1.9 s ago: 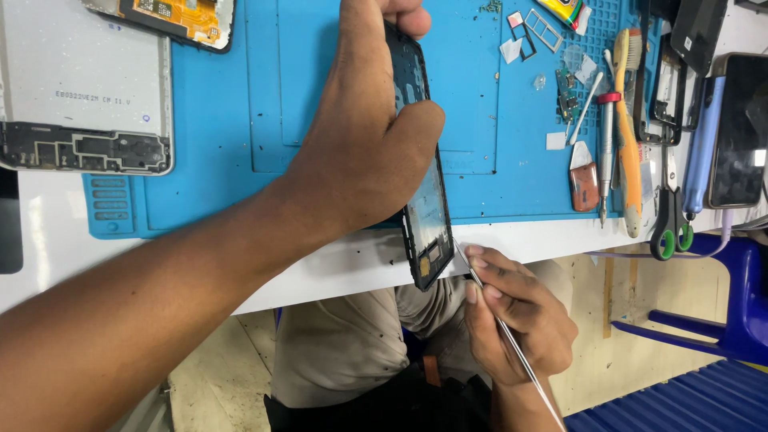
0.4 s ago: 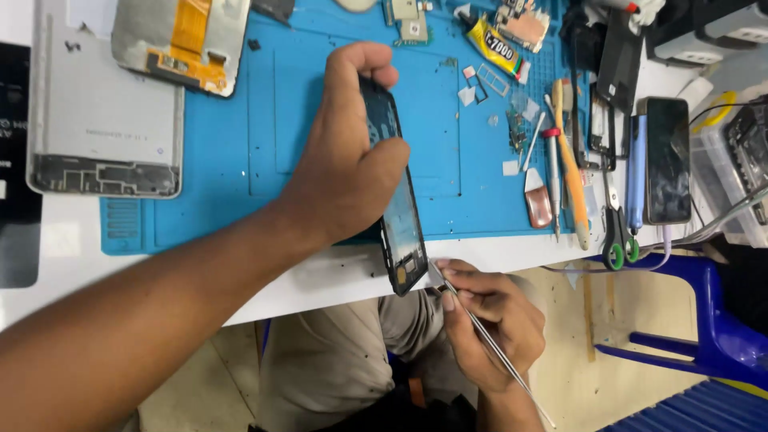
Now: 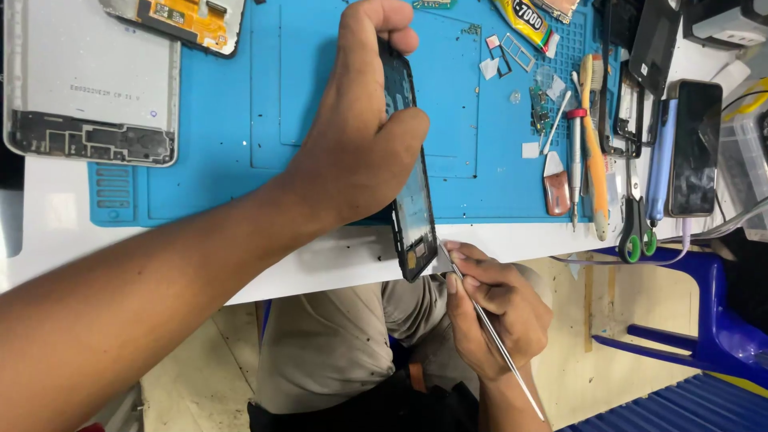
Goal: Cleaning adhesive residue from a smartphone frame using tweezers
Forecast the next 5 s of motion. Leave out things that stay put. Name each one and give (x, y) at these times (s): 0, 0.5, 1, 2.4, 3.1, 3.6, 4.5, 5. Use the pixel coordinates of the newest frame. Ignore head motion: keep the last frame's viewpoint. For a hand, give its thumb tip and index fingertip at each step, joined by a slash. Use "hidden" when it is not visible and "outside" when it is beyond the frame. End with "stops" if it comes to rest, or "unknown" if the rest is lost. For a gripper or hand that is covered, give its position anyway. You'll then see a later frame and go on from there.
metal tweezers: (490, 329) (498, 326) (502, 323) (501, 301) (475, 336) (482, 338) stops
left hand: (400, 122)/(408, 27) (398, 118)/(404, 29) (400, 121)/(408, 33) (402, 125)/(410, 46) (399, 125)/(407, 53) (399, 122)/(404, 57) (399, 125)/(404, 52) (398, 122)/(406, 31)
right hand: (454, 277)/(469, 298) (456, 274)/(473, 295) (461, 274)/(477, 290) (456, 249)/(475, 268) (447, 274)/(462, 298) stops

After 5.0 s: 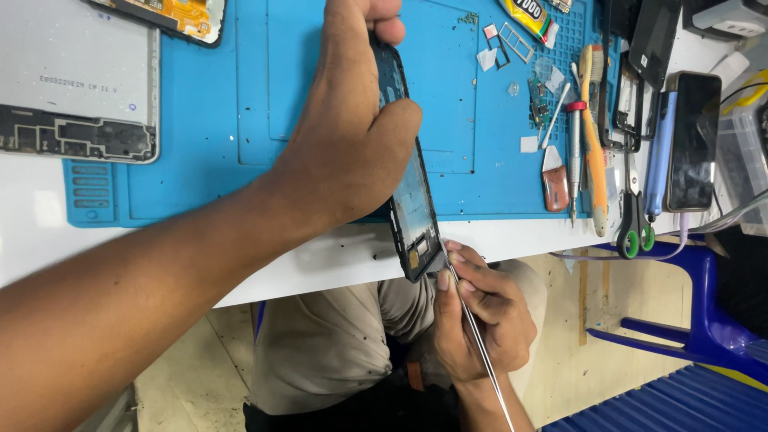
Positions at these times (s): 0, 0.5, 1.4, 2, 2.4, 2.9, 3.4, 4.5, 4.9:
metal tweezers: (479, 338) (477, 337) (490, 309) (505, 317) (497, 317) (488, 305) (516, 306) (523, 296) (516, 308)
right hand: (446, 275)/(461, 293) (444, 269)/(460, 295) (448, 245)/(463, 266) (463, 265)/(485, 283) (453, 257)/(472, 280) (446, 236)/(462, 267) (468, 255)/(492, 275) (478, 240)/(498, 265) (467, 253)/(486, 274)

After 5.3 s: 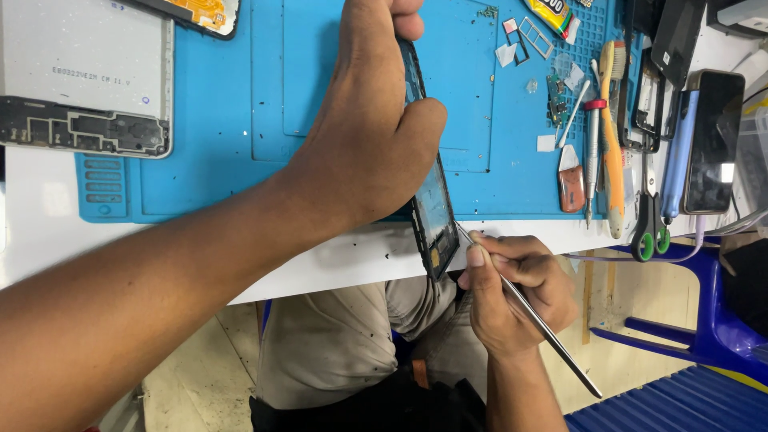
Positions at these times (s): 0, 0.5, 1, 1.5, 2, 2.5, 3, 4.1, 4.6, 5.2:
metal tweezers: (528, 310) (531, 298) (539, 311) (533, 312) (538, 297) (542, 312) (526, 309) (534, 312) (533, 324) (522, 274)
right hand: (478, 248)/(499, 275) (479, 236)/(499, 264) (485, 254)/(506, 277) (482, 252)/(502, 279) (482, 240)/(503, 264) (488, 258)/(509, 278) (475, 250)/(497, 278) (478, 249)/(508, 277) (477, 261)/(500, 290) (465, 208)/(487, 230)

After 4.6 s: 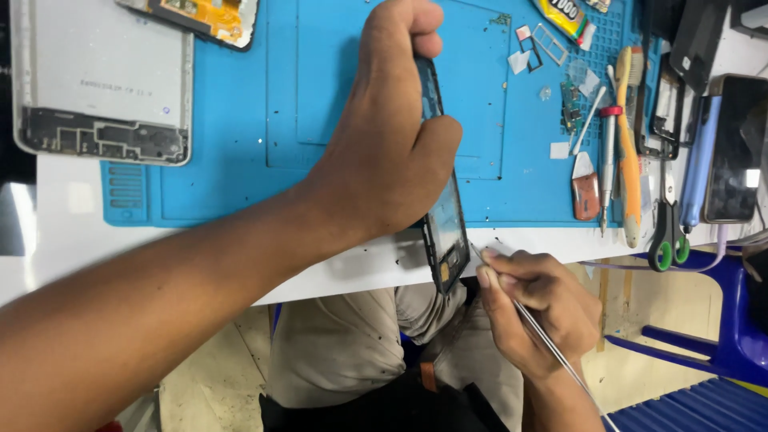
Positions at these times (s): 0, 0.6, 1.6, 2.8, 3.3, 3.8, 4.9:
black smartphone frame: (442, 182) (443, 181) (445, 181) (340, 160) (408, 158) (291, 144) (290, 149)
metal tweezers: (541, 335) (530, 283) (540, 293) (564, 325) (568, 317) stops
left hand: (428, 124)/(440, 27) (428, 127)/(440, 24) (433, 127)/(445, 22) (317, 153)/(328, 143) (406, 129)/(427, 58) (282, 113)/(268, 133) (282, 108)/(272, 105)
right hand: (484, 269)/(508, 298) (473, 216)/(496, 238) (478, 224)/(500, 247) (536, 278)/(530, 271) (546, 266)/(548, 261) (555, 263)/(555, 262) (548, 263)/(553, 261)

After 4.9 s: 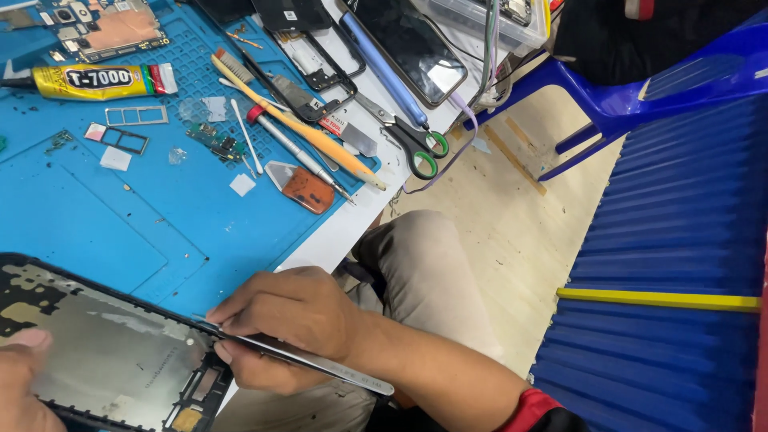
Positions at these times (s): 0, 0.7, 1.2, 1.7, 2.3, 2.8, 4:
black smartphone frame: (90, 344) (80, 336) (25, 381) (21, 389) (25, 385) (31, 386) (16, 394)
metal tweezers: (293, 355) (313, 325) (297, 344) (282, 365) (281, 380) (296, 364) (262, 372)
left hand: (34, 328)/(28, 330) (22, 322)/outside outside outside outside outside outside
right hand: (224, 343)/(235, 331) (236, 322)/(261, 310) (216, 338)/(251, 337) (204, 345)/(242, 349) (209, 343)/(241, 352) (229, 339)/(256, 342) (195, 369)/(215, 361)

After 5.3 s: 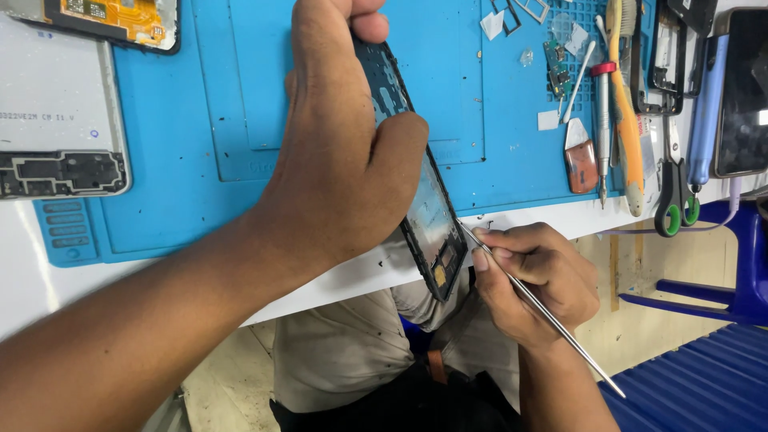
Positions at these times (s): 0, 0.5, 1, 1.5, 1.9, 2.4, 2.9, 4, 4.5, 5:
metal tweezers: (541, 310) (528, 310) (527, 290) (539, 313) (561, 292) (553, 314) (556, 315) (558, 256) (560, 282) (528, 272)
left hand: (385, 124)/(380, 18) (385, 127)/(381, 16) (386, 132)/(380, 14) (385, 128)/(381, 7) (386, 132)/(378, 22) (384, 132)/(380, 32) (384, 131)/(378, 37) (388, 131)/(382, 10) stops
right hand: (482, 249)/(507, 272) (472, 242)/(494, 267) (463, 224)/(490, 250) (472, 242)/(501, 269) (487, 228)/(513, 251) (480, 246)/(509, 274) (486, 250)/(514, 273) (466, 197)/(498, 221) (468, 220)/(502, 241) (455, 204)/(477, 223)

